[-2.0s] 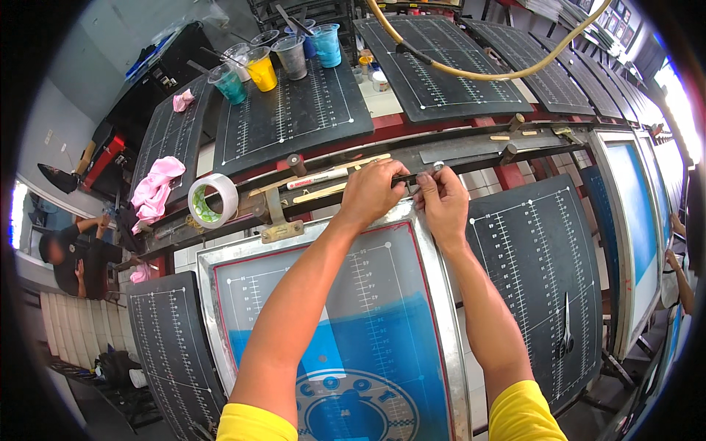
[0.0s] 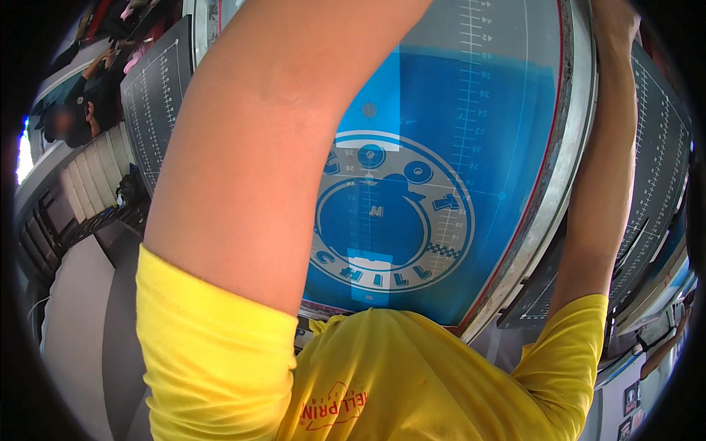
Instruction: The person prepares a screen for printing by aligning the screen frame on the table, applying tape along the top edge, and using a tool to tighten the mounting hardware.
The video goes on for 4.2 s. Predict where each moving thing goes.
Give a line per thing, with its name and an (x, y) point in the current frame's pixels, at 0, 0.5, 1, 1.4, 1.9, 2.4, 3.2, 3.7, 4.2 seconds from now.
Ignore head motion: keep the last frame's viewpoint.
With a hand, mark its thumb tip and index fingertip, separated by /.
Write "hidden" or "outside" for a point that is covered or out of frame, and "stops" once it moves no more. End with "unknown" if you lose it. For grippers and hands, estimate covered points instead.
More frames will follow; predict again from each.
green-handled pliers: (197, 235) (197, 235) (197, 235) (197, 235) (205, 229) (150, 201) hidden hidden hidden

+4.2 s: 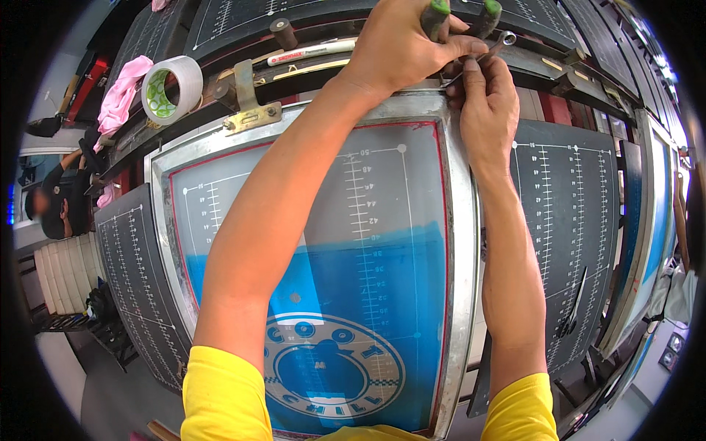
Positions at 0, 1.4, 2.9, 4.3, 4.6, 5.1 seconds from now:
green-handled pliers: (457, 30) (469, 45) (477, 49) (472, 45) stops
silver combination wrench: (485, 57) (474, 72) (503, 80) (490, 93) (497, 90) (495, 75)
left hand: (485, 42)/(450, 31) outside/(501, 35) stops
right hand: (470, 64)/(463, 66) (463, 75)/(476, 80) (503, 74)/(492, 81) (506, 85)/(488, 89) (508, 81)/(491, 88) (485, 69)/(482, 76)

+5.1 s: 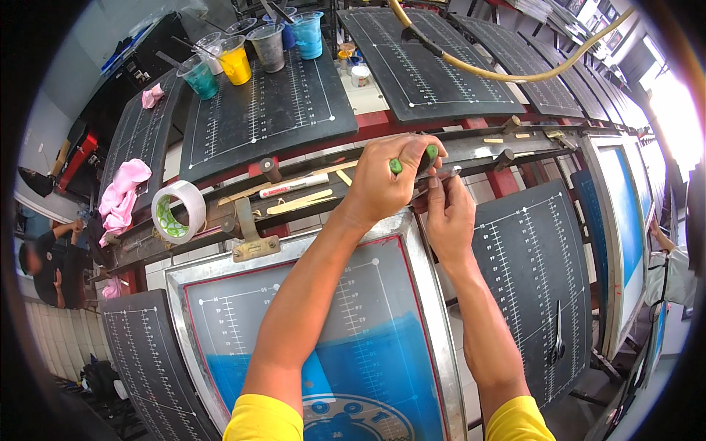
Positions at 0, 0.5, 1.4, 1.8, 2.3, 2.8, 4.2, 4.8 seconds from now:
green-handled pliers: (415, 163) (412, 164) (411, 162) (412, 163) (411, 161) (409, 162) (414, 160) (291, 172)
silver combination wrench: (440, 182) (452, 180) (442, 187) (440, 191) (443, 186) (422, 186) (427, 186) (473, 185)
left hand: (428, 137)/(438, 155) (423, 136)/(438, 154) (423, 134)/(436, 156) (424, 135)/(438, 156) (422, 134)/(435, 153) (417, 134)/(435, 154) (424, 134)/(437, 153) (200, 137)/(262, 115)
right hand: (431, 181)/(430, 185) (457, 173)/(447, 177) (455, 176)/(442, 182) (450, 180)/(437, 187) (441, 180)/(434, 187) (413, 189)/(418, 193) (420, 187)/(422, 191) (481, 170)/(464, 181)

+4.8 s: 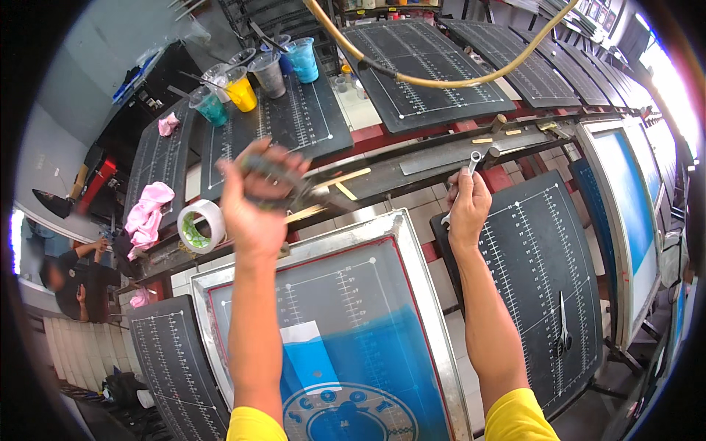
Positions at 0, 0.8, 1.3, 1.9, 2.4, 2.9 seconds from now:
aluminium screen printing frame with blue stencil: (336, 369) (336, 369) (336, 369) (345, 370) (342, 370) (280, 369)
green-handled pliers: (292, 187) (222, 427) (226, 436) stops
silver combination wrench: (463, 185) (491, 274) (525, 347) (530, 356) stops
left hand: (216, 164)/(263, 144) (229, 431)/(217, 427) (225, 431)/(208, 426) (259, 440)/(259, 431) (250, 440)/(259, 435) outside
right hand: (464, 170)/(450, 182) (488, 288)/(497, 281) (519, 368)/(527, 358) (474, 398)/(469, 396) (487, 398)/(482, 397) (547, 425)/(547, 395)

